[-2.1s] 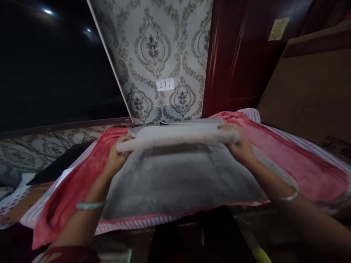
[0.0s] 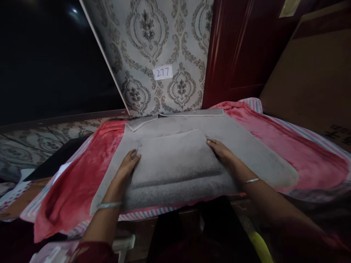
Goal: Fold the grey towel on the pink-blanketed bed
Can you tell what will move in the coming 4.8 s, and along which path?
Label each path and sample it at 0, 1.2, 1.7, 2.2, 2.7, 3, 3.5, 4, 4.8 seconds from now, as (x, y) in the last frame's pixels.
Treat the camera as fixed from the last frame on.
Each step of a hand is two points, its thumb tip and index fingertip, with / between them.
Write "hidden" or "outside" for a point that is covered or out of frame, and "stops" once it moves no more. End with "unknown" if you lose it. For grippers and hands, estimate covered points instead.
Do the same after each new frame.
left hand: (142, 154)/(137, 150) (137, 175)/(138, 179) (135, 177)/(134, 188) (137, 171)/(135, 181) (141, 144)/(140, 151) (139, 146)/(139, 151) (183, 137)/(181, 130) (199, 143)/(193, 133) (173, 148)/(170, 138)
right hand: (204, 142)/(202, 141) (213, 161)/(214, 163) (213, 161)/(218, 169) (212, 155)/(211, 158) (199, 133)/(199, 139) stops

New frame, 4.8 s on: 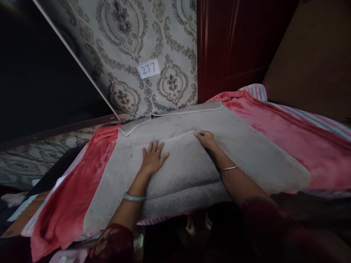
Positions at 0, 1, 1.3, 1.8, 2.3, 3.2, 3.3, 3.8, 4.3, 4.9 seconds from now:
small folded grey towel: (171, 164) (169, 166) (165, 168) stops
right hand: (195, 135)/(196, 139) (204, 151)/(204, 143) (208, 161)/(208, 148) (209, 155)/(204, 139) (196, 155)/(192, 145) (191, 144)/(188, 136) (190, 144)/(188, 137) (190, 144)/(188, 136) (190, 144)/(188, 135) (192, 148)/(189, 137)

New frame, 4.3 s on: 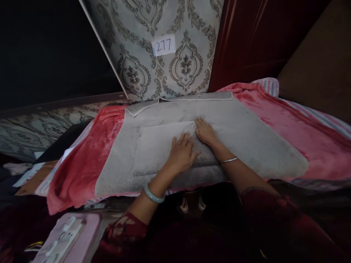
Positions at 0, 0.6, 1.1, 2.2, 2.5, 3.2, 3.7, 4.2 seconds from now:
left hand: (196, 151)/(192, 138) (201, 157)/(197, 142) (173, 156)/(167, 143) (146, 155)/(142, 147) (175, 138)/(175, 128) (179, 131)/(175, 124) (195, 144)/(191, 132) (191, 135)/(191, 125)
right hand: (196, 128)/(195, 120) (199, 132)/(197, 122) (195, 139)/(194, 131) (190, 131)/(191, 123) (191, 130)/(192, 122) (204, 119)/(196, 116) (199, 119)/(195, 119) (199, 121)/(194, 119)

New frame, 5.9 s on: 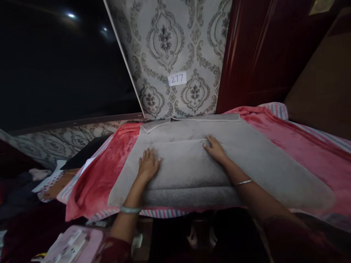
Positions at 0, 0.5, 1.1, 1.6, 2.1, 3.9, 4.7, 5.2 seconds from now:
small folded grey towel: (185, 162) (183, 162) (185, 163) (179, 110) (186, 164) (184, 164) (185, 163) (183, 171)
left hand: (158, 158)/(153, 149) (157, 149)/(151, 144) (160, 145)/(155, 145) (142, 118)/(136, 112) (139, 180)/(147, 176) unknown
right hand: (203, 145)/(205, 137) (207, 141)/(211, 136) (207, 140)/(209, 139) (222, 104)/(225, 96) (237, 180)/(224, 178) (216, 156)/(213, 154) (219, 158)/(217, 156) (220, 172)/(219, 161)

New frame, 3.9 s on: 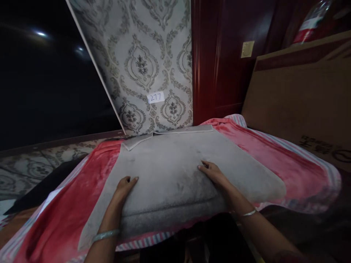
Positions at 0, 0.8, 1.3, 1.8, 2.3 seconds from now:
small folded grey towel: (169, 180) (169, 179) (168, 188) (170, 184) (172, 208)
right hand: (197, 167)/(195, 165) (199, 169)/(198, 167) (201, 183)/(200, 172) (205, 180)/(200, 178) (202, 212)/(194, 205)

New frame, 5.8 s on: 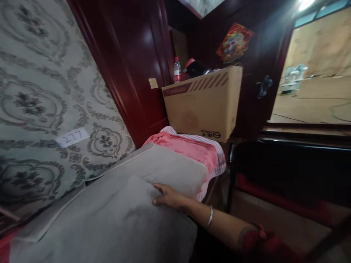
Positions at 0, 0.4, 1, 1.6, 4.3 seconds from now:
small folded grey towel: (134, 223) (211, 185) (313, 151) (322, 159) hidden
right hand: (154, 206)/(146, 193) (254, 162)/(240, 147) outside outside (156, 213)/(154, 211)

